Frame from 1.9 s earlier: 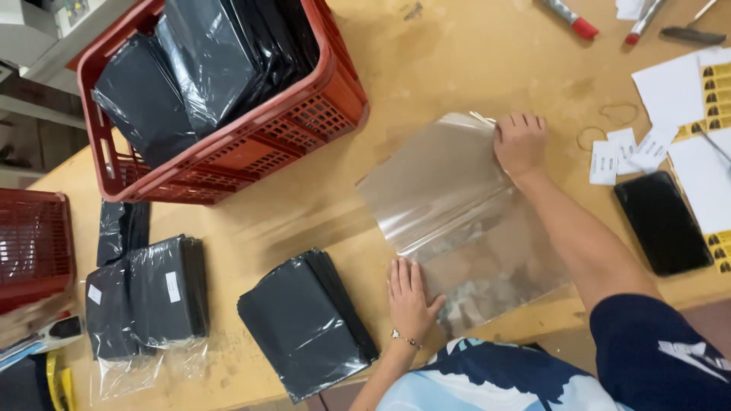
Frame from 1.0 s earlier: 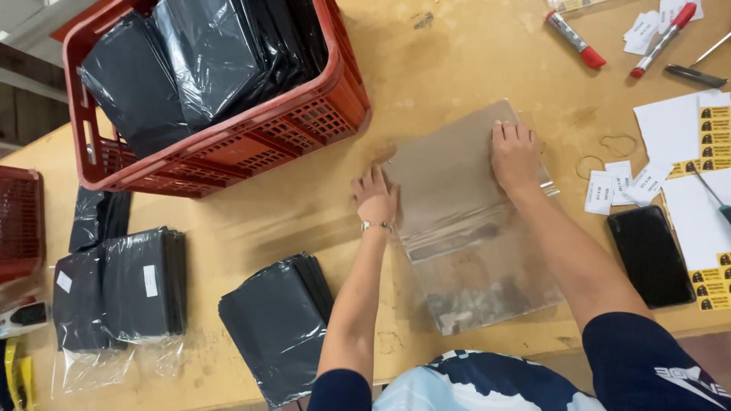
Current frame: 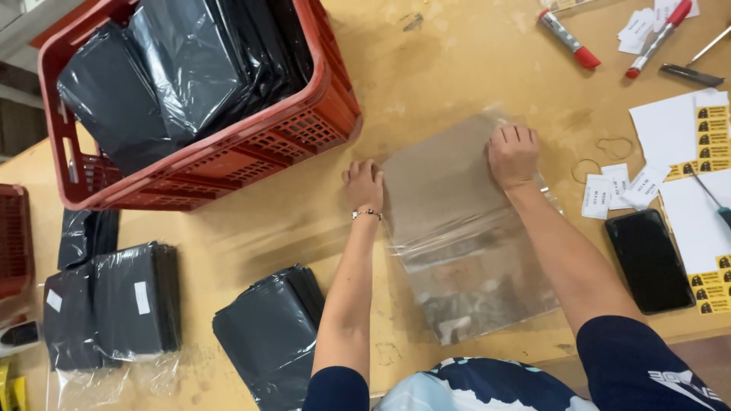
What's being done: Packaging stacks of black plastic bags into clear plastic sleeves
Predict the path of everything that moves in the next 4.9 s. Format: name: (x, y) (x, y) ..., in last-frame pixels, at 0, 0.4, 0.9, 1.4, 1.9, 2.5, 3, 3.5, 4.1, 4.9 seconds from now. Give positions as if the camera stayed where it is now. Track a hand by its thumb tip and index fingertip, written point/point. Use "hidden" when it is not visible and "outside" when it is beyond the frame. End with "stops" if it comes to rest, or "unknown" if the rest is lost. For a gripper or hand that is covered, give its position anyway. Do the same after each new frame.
clear plastic sleeve: (466, 188) (460, 181) (460, 193) (468, 202) (473, 201) (479, 202) (479, 207) (479, 207) (463, 225) (264, 304)
left hand: (381, 174)/(374, 166) (379, 172)/(376, 173) (378, 176)/(378, 174) (381, 176)/(383, 172) (373, 178)/(374, 167) (397, 174)/(382, 171) (392, 175)/(381, 167) (399, 174)/(396, 167) (420, 230)/(404, 213) (250, 344)/(255, 346)
right hand: (494, 134)/(497, 139) (491, 124)/(492, 122) (474, 153)/(470, 144) (412, 179)/(417, 157) (397, 169)/(384, 162) (398, 167)/(392, 169) (401, 169)/(398, 170) (405, 170)/(402, 168) (376, 172)/(371, 169) (290, 356)/(270, 341)

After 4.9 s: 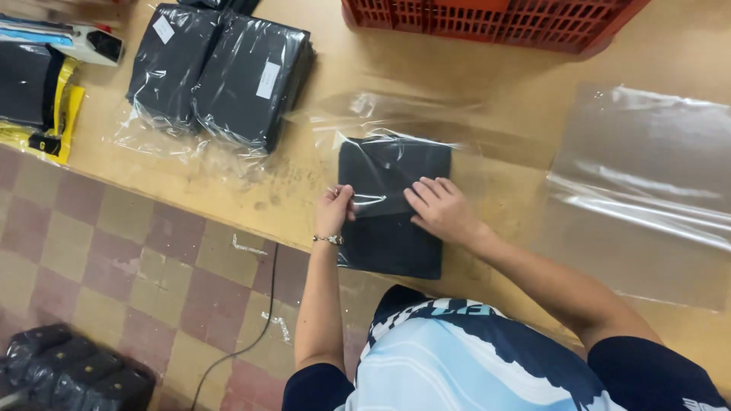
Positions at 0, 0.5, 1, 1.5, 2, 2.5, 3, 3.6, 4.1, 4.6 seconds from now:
clear plastic sleeve: (400, 158) (398, 139) (396, 144) (400, 146) (397, 143) (391, 107) (418, 94) (418, 95) (416, 102) (410, 127)
left hand: (350, 187)/(352, 193) (367, 200)/(371, 197) (376, 202)/(372, 202) (376, 196)/(376, 191) (324, 184)/(325, 182) (313, 120)/(308, 126) (342, 150)/(346, 149) (351, 154)/(354, 157) (365, 153)/(354, 154) (355, 168)/(343, 176)
right hand: (407, 217)/(405, 191) (381, 206)/(403, 206) (391, 204)/(407, 205) (403, 210)/(409, 200) (467, 188)/(471, 190) (464, 115)/(480, 114) (451, 154)/(451, 142) (462, 158)/(461, 157) (443, 155)/(453, 164) (453, 166)/(465, 186)

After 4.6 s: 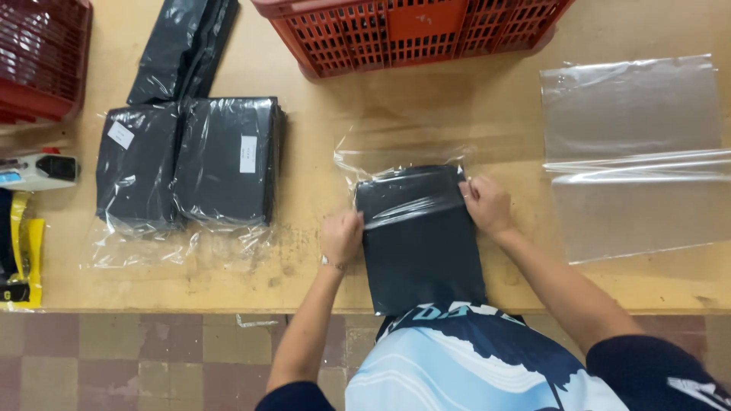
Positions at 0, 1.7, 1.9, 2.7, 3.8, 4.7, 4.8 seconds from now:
clear plastic sleeve: (405, 160) (427, 183) (430, 186) (443, 198) (443, 200) (359, 211) (294, 195)
stack of black plastic bags: (420, 239) (411, 171) (420, 188) (420, 188) (428, 184) (356, 194) (296, 176)
small white paper label: hidden hidden hidden outside (437, 184) (359, 189) (302, 174)
left hand: (364, 215)/(354, 228) (381, 263)/(386, 260) unknown
right hand: (458, 183)/(476, 199) (545, 170)/(544, 178) (634, 187)/(629, 173) outside (545, 244)/(540, 244) (388, 213)/(391, 206) (328, 204)/(335, 187)

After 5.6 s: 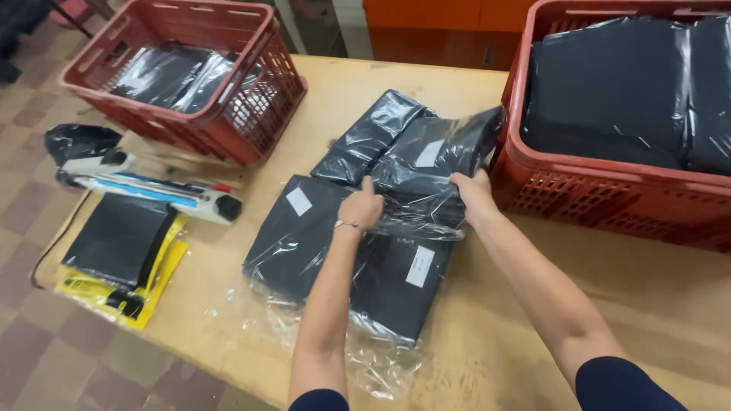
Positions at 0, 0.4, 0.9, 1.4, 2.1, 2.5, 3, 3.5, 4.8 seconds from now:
clear plastic sleeve: (432, 171) (422, 154) (432, 151) (432, 164) stops
stack of black plastic bags: (436, 162) (425, 147) (433, 147) (430, 163) stops
stack of black plastic bags: (710, 97) (710, 97) (710, 97) outside outside outside (575, 355) (553, 331) (557, 338)
left hand: (379, 197)/(368, 182) (389, 189)/(378, 171) (440, 207)/(437, 198) outside outside outside outside outside outside/(537, 392)
right hand: (449, 177)/(459, 169) (442, 165)/(458, 157) (580, 235)/(581, 221) outside outside outside (662, 372)/(654, 362) outside/(630, 403) (653, 401)/(645, 392)

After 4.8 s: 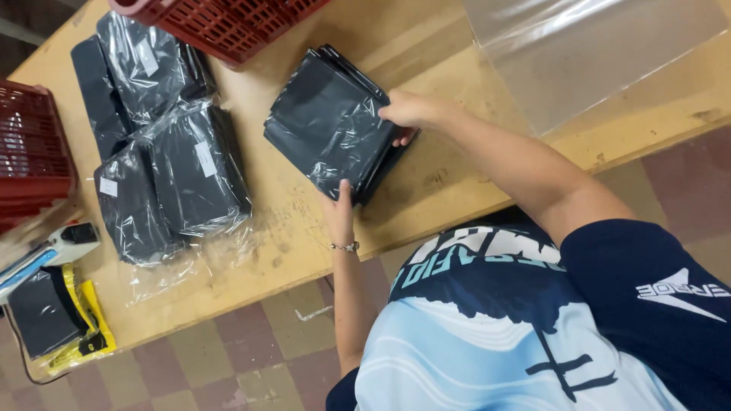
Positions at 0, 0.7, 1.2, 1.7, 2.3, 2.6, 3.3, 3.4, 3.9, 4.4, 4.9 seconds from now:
stack of black plastic bags: (333, 123) (343, 120) (343, 117) (342, 134) (332, 138) (330, 140) (305, 142) (326, 149) (335, 147) (332, 147) (345, 157)
left hand: (348, 175)/(317, 172) (348, 199)/(336, 184) (317, 167)/(332, 171) (328, 186)/(325, 185) (321, 193)/(322, 194) (317, 196)/(316, 196) (252, 198)/(270, 163) (281, 173)/(296, 167) (305, 183)/(300, 179) (316, 166)/(279, 177) (376, 158)/(335, 142)
right hand: (379, 114)/(388, 112) (399, 114)/(406, 115) (378, 116)/(409, 93) (413, 138)/(407, 138) (397, 152)/(393, 133) (411, 105)/(415, 97) (379, 118)/(379, 113) (389, 152)/(391, 142) (389, 151)/(403, 145) (393, 152)/(404, 151) outside

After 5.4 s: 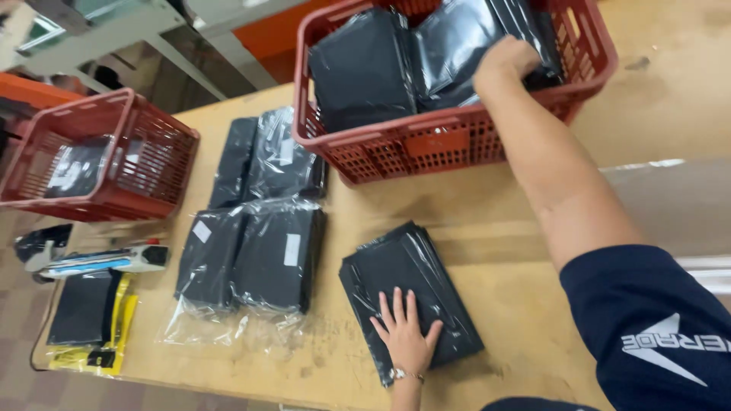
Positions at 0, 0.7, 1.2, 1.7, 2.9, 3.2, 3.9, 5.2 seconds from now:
thin bunch of black plastic bags: (468, 48) (465, 43) (414, 140) (397, 279) (407, 289) (418, 307) stops
clear plastic sleeve: (674, 217) (674, 217) (674, 217) (674, 217) (674, 217) (674, 217) (646, 216) (654, 230)
left hand: (442, 322)/(411, 293) (442, 318)/(411, 292) (368, 310)/(403, 281) (373, 305)/(359, 292) (382, 346)/(369, 334) (382, 372)/(362, 358) (643, 336)/(647, 323) (619, 241)/(624, 235)
right hand: (503, 66)/(505, 64) (462, 47)/(483, 54) (428, 145)/(484, 155) (444, 292)/(451, 277) (442, 307)/(460, 289) (497, 323)/(504, 313) outside (641, 204)/(624, 191)

